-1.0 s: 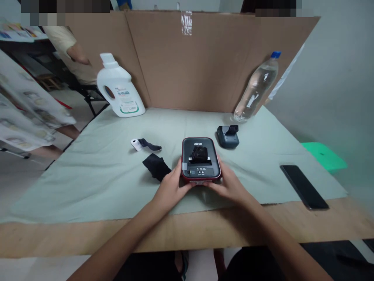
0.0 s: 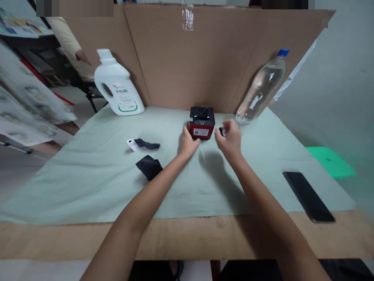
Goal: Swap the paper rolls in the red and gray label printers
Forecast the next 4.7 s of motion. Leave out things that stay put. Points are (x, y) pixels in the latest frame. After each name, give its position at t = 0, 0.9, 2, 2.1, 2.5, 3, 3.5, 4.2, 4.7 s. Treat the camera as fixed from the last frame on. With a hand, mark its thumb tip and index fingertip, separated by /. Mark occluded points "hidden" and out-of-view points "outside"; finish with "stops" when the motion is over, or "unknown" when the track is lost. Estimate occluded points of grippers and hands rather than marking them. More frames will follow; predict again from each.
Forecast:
gray label printer: (223, 132) (196, 176) (196, 183) stops
thin black paper roll: hidden hidden hidden hidden hidden hidden (200, 168) (195, 176) (195, 175)
left hand: (199, 140)/(189, 122) (181, 171)/(184, 160) (177, 188)/(184, 173) (176, 187)/(184, 173) (175, 187)/(184, 174) (177, 185)/(184, 173) (178, 186)/(186, 173) (179, 186)/(183, 169) (180, 186)/(183, 167)
right hand: (217, 130)/(221, 124) (183, 191)/(208, 167) (219, 171)/(218, 163) (218, 159)/(217, 155) (213, 157)/(208, 155) (207, 176)/(197, 164) (203, 155)/(201, 159) (195, 174)/(196, 176) (199, 177)/(198, 175)

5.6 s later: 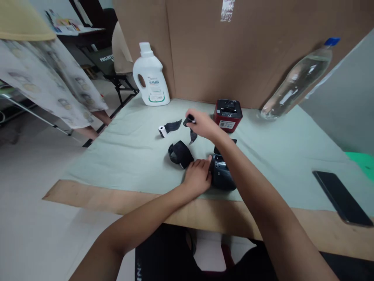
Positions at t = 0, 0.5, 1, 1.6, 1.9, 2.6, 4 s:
thin black paper roll: (189, 120) (184, 134) stops
black paper roll with white core: (182, 155) (182, 155) (189, 163) (192, 149) (244, 150) (223, 160) (225, 164)
left hand: (208, 172)/(210, 158) (208, 173)/(211, 160) (211, 176)/(218, 163) (213, 177)/(220, 164) (212, 174)/(219, 164) (215, 172)/(223, 167) (220, 175)/(225, 174)
right hand: (188, 125)/(185, 120) (180, 127)/(178, 122) (190, 149)/(189, 155) (196, 155)/(193, 148) (251, 151)/(246, 146) (228, 166)/(223, 160) (243, 145)/(245, 148)

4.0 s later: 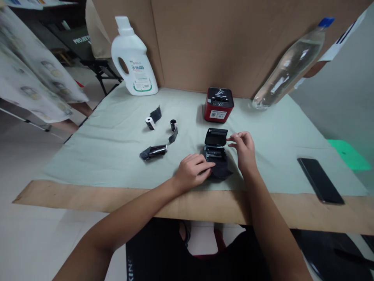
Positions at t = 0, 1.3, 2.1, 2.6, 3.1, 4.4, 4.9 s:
red label printer: (219, 105) (219, 105) (219, 105) (219, 105) (219, 105) (225, 105) (223, 161)
gray label printer: (216, 160) (215, 162) (213, 162) (213, 158) (265, 130) (265, 133) (265, 133)
right hand: (233, 135)/(235, 138) (221, 158)/(215, 146) (205, 176)/(225, 156) (203, 167)/(226, 150) (255, 137)/(269, 131) (220, 120)/(240, 96) (219, 183)/(242, 152)

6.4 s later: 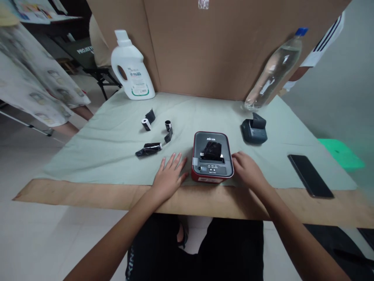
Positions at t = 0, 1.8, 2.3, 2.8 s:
left hand: (187, 173)/(188, 160) (203, 156)/(201, 162) (208, 148)/(214, 145) (211, 149)/(211, 152)

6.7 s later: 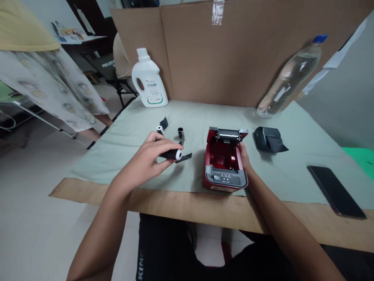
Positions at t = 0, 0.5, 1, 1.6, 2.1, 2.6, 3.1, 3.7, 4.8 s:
black paper roll with white core: (171, 154) (196, 156) (224, 158) (225, 161) (226, 163) hidden hidden hidden hidden
left hand: (174, 158)/(182, 151) (212, 161)/(201, 153) (219, 157)/(222, 159) (215, 161)/(228, 163) (224, 172)/(215, 172) (225, 168)/(217, 171) (214, 160)/(213, 145) (217, 161)/(217, 164) (226, 185)/(216, 140)

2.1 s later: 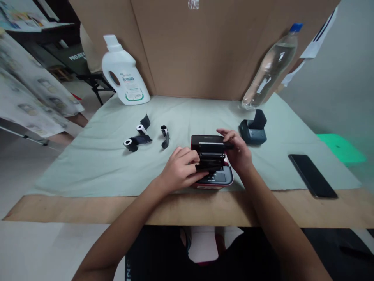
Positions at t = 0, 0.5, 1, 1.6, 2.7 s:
left hand: (208, 171)/(200, 171) (209, 166)/(202, 170) (198, 158)/(198, 142) (202, 159)/(202, 162) (211, 183)/(199, 137)
right hand: (231, 139)/(226, 142) (224, 162)/(223, 137) (224, 162)/(221, 138) (223, 159)/(222, 137) (213, 181)/(224, 141)

